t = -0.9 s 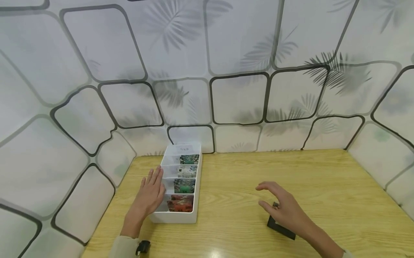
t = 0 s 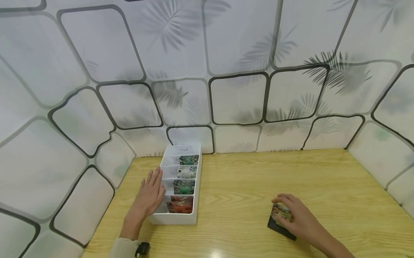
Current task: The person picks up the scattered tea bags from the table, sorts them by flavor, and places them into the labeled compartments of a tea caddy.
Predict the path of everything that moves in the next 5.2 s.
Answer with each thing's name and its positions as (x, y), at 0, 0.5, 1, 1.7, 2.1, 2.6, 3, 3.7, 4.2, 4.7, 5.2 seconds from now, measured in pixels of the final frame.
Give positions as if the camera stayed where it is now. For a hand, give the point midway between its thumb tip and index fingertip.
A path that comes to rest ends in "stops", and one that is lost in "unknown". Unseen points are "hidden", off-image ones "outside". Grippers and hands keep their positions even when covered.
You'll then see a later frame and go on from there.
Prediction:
black tea bag with yellow-green label: (283, 220) (284, 221) (286, 219) (289, 203) (287, 195) (282, 187) (276, 183) (267, 178) (256, 175) (247, 168) (237, 162)
right hand: (271, 209) (277, 219) (279, 219) (287, 203) (285, 194) (282, 184) (278, 178) (267, 173) (258, 170) (249, 163) (240, 157)

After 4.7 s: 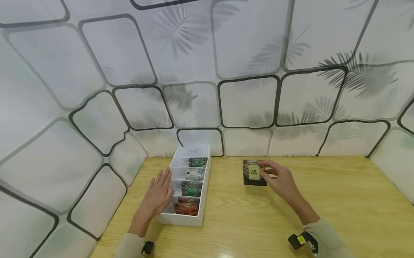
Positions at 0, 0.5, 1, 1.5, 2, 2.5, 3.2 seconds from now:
black tea bag with yellow-green label: (255, 173) (245, 166) (233, 160) (226, 157) (219, 148) (210, 144) (201, 143)
right hand: (257, 168) (248, 161) (236, 155) (229, 153) (222, 145) (213, 140) (206, 141)

